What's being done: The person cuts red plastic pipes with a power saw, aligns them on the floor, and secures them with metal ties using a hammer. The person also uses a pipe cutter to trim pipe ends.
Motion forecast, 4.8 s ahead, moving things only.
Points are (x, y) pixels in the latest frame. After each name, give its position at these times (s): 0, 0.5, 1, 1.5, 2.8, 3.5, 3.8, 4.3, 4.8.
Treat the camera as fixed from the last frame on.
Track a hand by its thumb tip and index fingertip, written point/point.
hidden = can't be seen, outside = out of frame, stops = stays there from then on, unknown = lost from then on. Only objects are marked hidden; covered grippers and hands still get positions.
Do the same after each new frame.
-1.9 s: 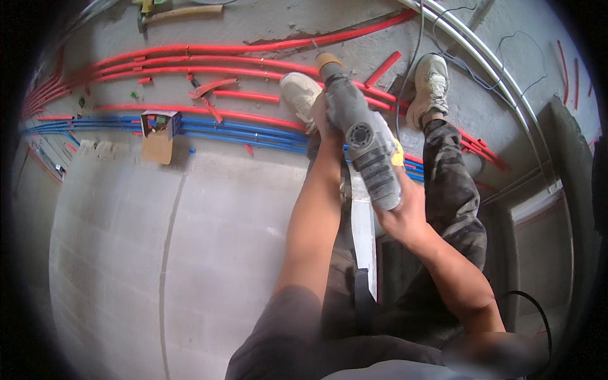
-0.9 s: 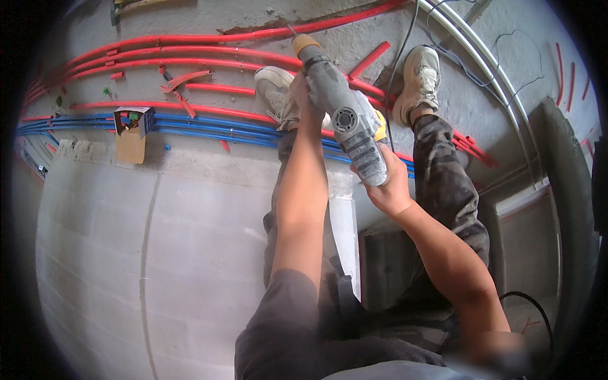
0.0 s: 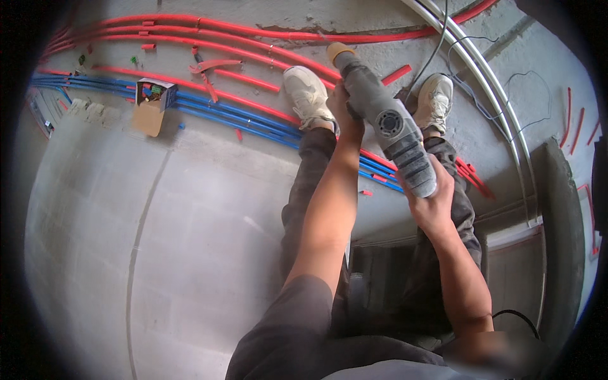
gray and yellow rotary hammer drill: (388, 120) (375, 110) (386, 106) (387, 113) (379, 120) (390, 110) (395, 109) (392, 107) (387, 109)
left hand: (354, 84)/(350, 85) (334, 74)/(336, 80) (335, 65)/(336, 79) (338, 76)/(335, 85) (340, 72)/(336, 84) (358, 66)/(349, 82) (363, 64)/(353, 79) (355, 63)/(345, 77) (351, 65)/(341, 83)
right hand: (400, 172)/(409, 162) (382, 155)/(392, 147) (408, 137)/(410, 126) (407, 156)/(409, 146) (391, 160)/(397, 151) (420, 135)/(420, 131) (427, 129)/(426, 131) (426, 116)/(426, 120) (418, 134)/(417, 127)

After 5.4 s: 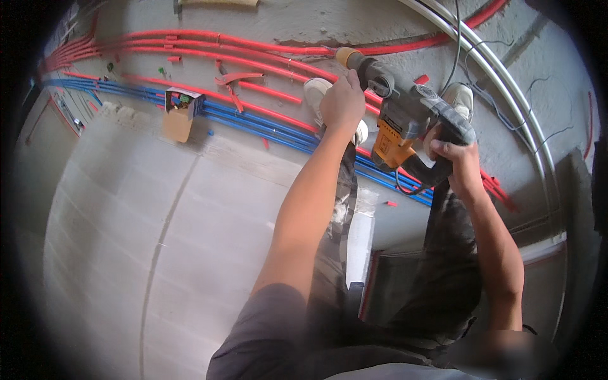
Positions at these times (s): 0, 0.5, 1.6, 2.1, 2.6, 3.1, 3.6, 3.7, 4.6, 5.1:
gray and yellow rotary hammer drill: (405, 114) (386, 98) (319, 100) (367, 114) (386, 103) (357, 146) (296, 148) (292, 148) (289, 144) (287, 150)
left hand: (353, 73)/(352, 88) (351, 80)/(373, 79) (354, 85)/(365, 82) (348, 87)/(363, 87) (343, 74)/(352, 83) (331, 139)/(314, 130) (268, 150)/(266, 143) (266, 154)/(263, 146) (279, 107)/(276, 101) (282, 103)/(277, 98)
right hand: (434, 144)/(435, 132) (403, 160)/(411, 136) (279, 156)/(287, 138) (358, 174)/(376, 153) (421, 135)/(423, 132) (408, 134)/(408, 124) (351, 104)/(342, 98) (341, 72)/(333, 67) (353, 51)/(324, 50) (329, 46)/(307, 48)

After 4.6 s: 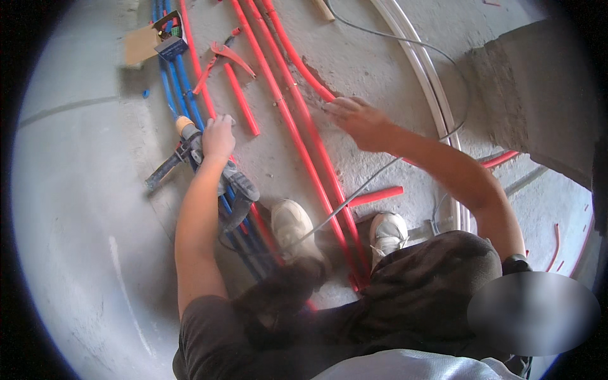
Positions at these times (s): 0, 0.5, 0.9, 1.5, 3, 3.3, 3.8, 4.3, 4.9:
left hand: (227, 130)/(230, 121) (234, 129)/(235, 119) (235, 126)/(236, 122) (352, 22)/(341, 2) outside (308, 101)/(299, 83) (321, 110)/(314, 99) (341, 60)/(328, 39) (305, 92)/(301, 81)
right hand: (354, 131)/(332, 109) (333, 112)/(313, 98) (319, 100)/(321, 100) outside (350, 118)/(347, 108) (410, 28)/(409, 18) (380, 152)/(374, 147) (353, 112)/(345, 103) (331, 116)/(330, 110)

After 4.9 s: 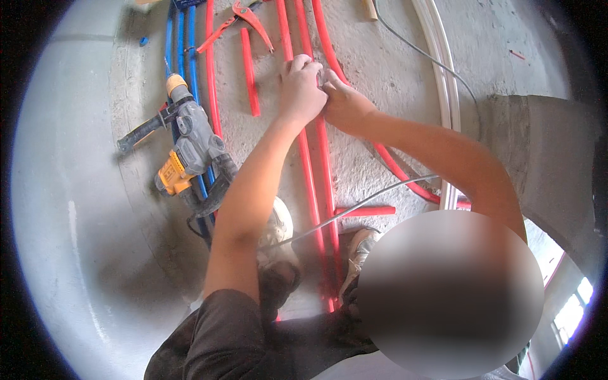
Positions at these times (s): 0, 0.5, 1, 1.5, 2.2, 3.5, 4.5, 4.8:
left hand: (320, 83)/(319, 70) (329, 95)/(321, 78) (339, 101)/(333, 95) (343, 106)/(335, 93) (330, 109)/(330, 108) (284, 135)/(285, 119) unknown
right hand: (338, 116)/(339, 110) (441, 37)/(447, 28) (351, 80)/(337, 51) (338, 7)/outside (418, 50)/(422, 42) (341, 110)/(338, 106) (345, 172)/(341, 162) (338, 182)/(336, 178)

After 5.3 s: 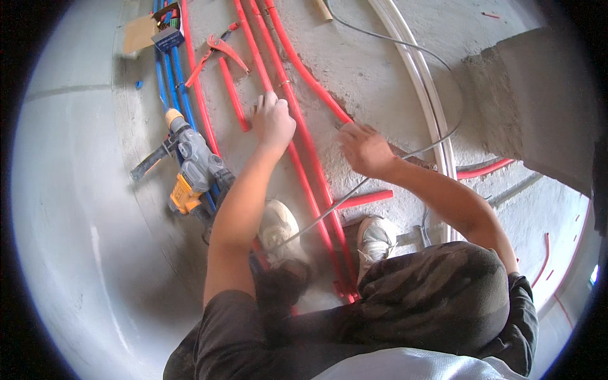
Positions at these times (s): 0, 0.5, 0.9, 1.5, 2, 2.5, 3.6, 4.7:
long curved red plastic pipe: (336, 110) (365, 126) (348, 120) (349, 115) (303, 63) (285, 56) (302, 75) (324, 53)
left hand: (283, 111)/(282, 110) (334, 11)/outside (297, 63)/(279, 39) (309, 74)/(280, 33) (288, 45)/(283, 42) (298, 47)/(291, 48) (293, 47)/(290, 46) (312, 87)/(305, 66)
right hand: (344, 150)/(341, 143) (377, 152)/(374, 140) (371, 150)/(373, 146) (340, 191)/(332, 168) (331, 115)/(332, 96) (272, 5)/(283, 5) (270, 2)/(282, 8) (325, 113)/(336, 107)

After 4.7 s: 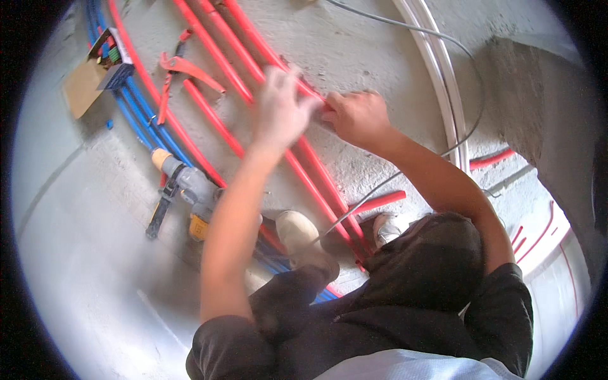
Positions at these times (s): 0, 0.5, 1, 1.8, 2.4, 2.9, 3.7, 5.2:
long curved red plastic pipe: (321, 103) (336, 115) (340, 114) (339, 121) stops
left hand: (303, 90)/(288, 65) (318, 99)/(305, 88) (315, 88)/(314, 83) (318, 104)/(305, 85) (315, 99)/(311, 84) (320, 98)/(309, 81) (315, 96)/(309, 78) (319, 100)/(306, 76)
right hand: (324, 118)/(336, 109) (353, 128)/(354, 118) (355, 137)/(346, 127) (235, 20)/(235, 12) (291, 7)/outside outside (278, 5)/(286, 16) (279, 15)/(297, 7)

